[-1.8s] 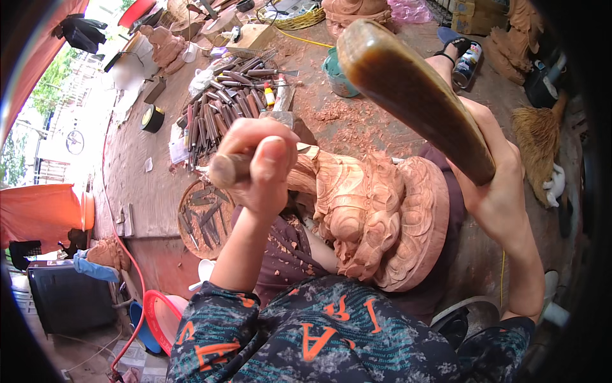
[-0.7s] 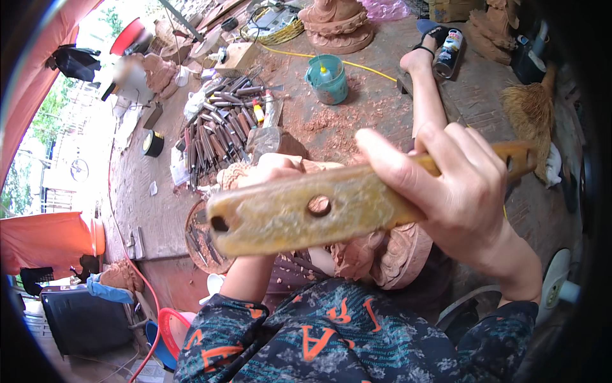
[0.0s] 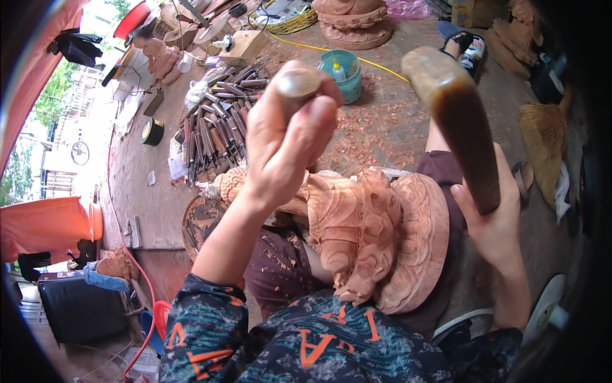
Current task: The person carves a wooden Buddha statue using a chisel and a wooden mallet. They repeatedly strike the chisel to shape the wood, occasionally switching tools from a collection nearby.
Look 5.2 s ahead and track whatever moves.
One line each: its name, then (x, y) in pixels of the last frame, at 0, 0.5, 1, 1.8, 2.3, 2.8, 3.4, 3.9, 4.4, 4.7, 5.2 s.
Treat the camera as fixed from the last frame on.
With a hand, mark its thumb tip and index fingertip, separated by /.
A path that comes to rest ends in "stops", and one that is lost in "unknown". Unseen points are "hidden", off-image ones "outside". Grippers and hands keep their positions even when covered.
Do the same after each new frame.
flat wooden mallet with holes: (467, 142) (481, 113) (498, 103) (510, 198) (531, 253) (535, 210) (494, 224) (494, 237) (474, 261) (466, 256) (468, 260)
wood-handled chisel with dark blade: (295, 110) (320, 103) (361, 108) (359, 238) (363, 226) (348, 187) (350, 279) (369, 251) (203, 146) hidden hidden
left hand: (321, 96)/(332, 99) (345, 76)/(353, 89) (400, 99)/(389, 95) (415, 261)/(389, 254) (415, 249)/(390, 243) (406, 181)/(372, 183) (395, 327)/(368, 316) (398, 292)/(394, 281) (200, 124)/(185, 111) (223, 139)/(223, 125) (240, 121)/(227, 116)
right hand: (461, 183)/(469, 140) (463, 160)/(468, 125) (478, 137)/(479, 106) (477, 217)/(496, 176) (494, 233)/(530, 195) (511, 220)/(527, 197) (455, 254)/(479, 218) (450, 267)/(480, 221) (440, 294)/(471, 249) (435, 290)/(457, 248) (433, 294)/(453, 254)

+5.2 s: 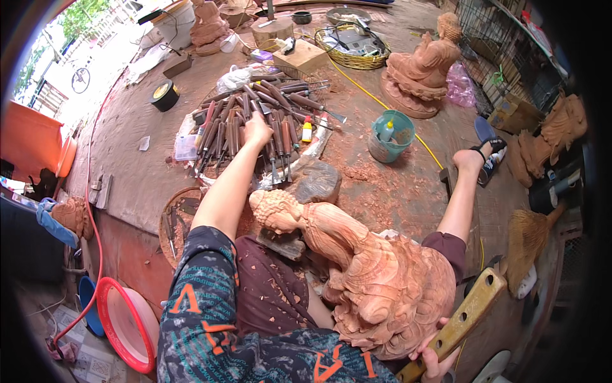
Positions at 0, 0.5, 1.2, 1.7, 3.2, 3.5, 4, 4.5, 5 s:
flat wooden mallet with holes: (457, 326) (462, 315) (479, 296) (480, 301) (469, 313) (476, 324) (467, 329) (482, 345) (464, 334)
wood-handled chisel with shiny flared blade: (262, 134) (276, 132) (418, 263) (418, 260) (418, 270) (418, 272) (411, 286) (411, 283) (409, 281)
left hand: (270, 130)/(259, 118) (274, 101)/(287, 85) (447, 291)/(463, 267) (448, 289)/(461, 265) (444, 301)/(459, 280) (445, 306)/(458, 283) (435, 323)/(456, 305) (435, 328)/(454, 305) (431, 327)/(443, 307)
right hand: (426, 347)/(444, 319) (437, 347)/(445, 314) (449, 313)/(460, 307) (449, 314)/(468, 297) (451, 318)/(470, 304) (447, 322)/(467, 309) (447, 323)/(463, 313) (459, 326)/(489, 317) (448, 327)/(476, 318)

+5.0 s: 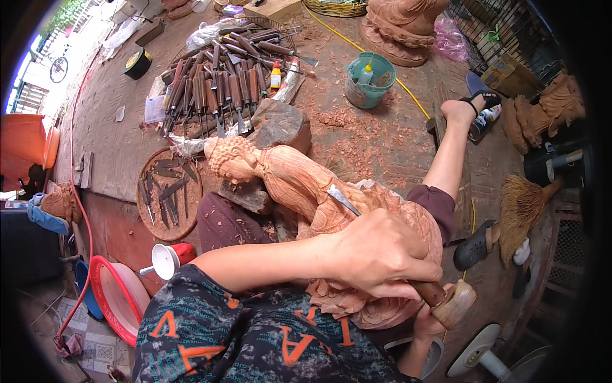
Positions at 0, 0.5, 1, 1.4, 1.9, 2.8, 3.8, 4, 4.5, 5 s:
flat wooden mallet with holes: (451, 304) (451, 305) (465, 321) (468, 330) (464, 336) (484, 337) (439, 333) (454, 336) (471, 336) (455, 333)
wood-handled chisel with shiny flared blade: (384, 239) (385, 239) (387, 245) (381, 247) (373, 250) (369, 255) (362, 258) (379, 252) stops
left hand: (411, 297)/(425, 274) (408, 298)/(421, 274) (411, 304)/(432, 282) (407, 309)/(427, 284) (388, 320)/(403, 288) (388, 329)/(402, 295) (373, 331)/(382, 296) (391, 327)/(401, 289) (411, 310)/(409, 273) (408, 305)/(401, 271)
right hand: (433, 295)/(465, 288) (435, 296)/(451, 287) (439, 294)/(472, 290) (450, 292)/(473, 287) (463, 286)/(471, 292) (476, 287)/(509, 291) (463, 279)/(474, 292) (462, 278)/(482, 286) (460, 284)/(493, 288) (454, 276)/(478, 280)

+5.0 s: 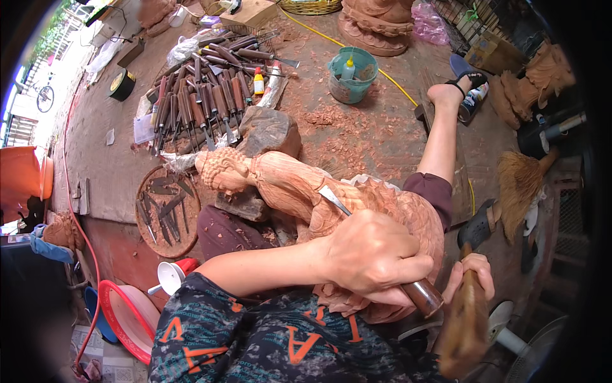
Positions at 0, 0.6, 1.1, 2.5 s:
flat wooden mallet with holes: (465, 318) (453, 305) (471, 281) (470, 168)
wood-handled chisel with shiny flared blade: (377, 244) (377, 243) (386, 236) (350, 189)
left hand: (413, 297)/(402, 264) (408, 293)/(401, 259) (418, 282)/(423, 249) (298, 238)/(356, 166)
right hand: (458, 261)/(482, 263) (451, 260)/(470, 259) (451, 258)/(472, 245) (474, 221)/(493, 184)

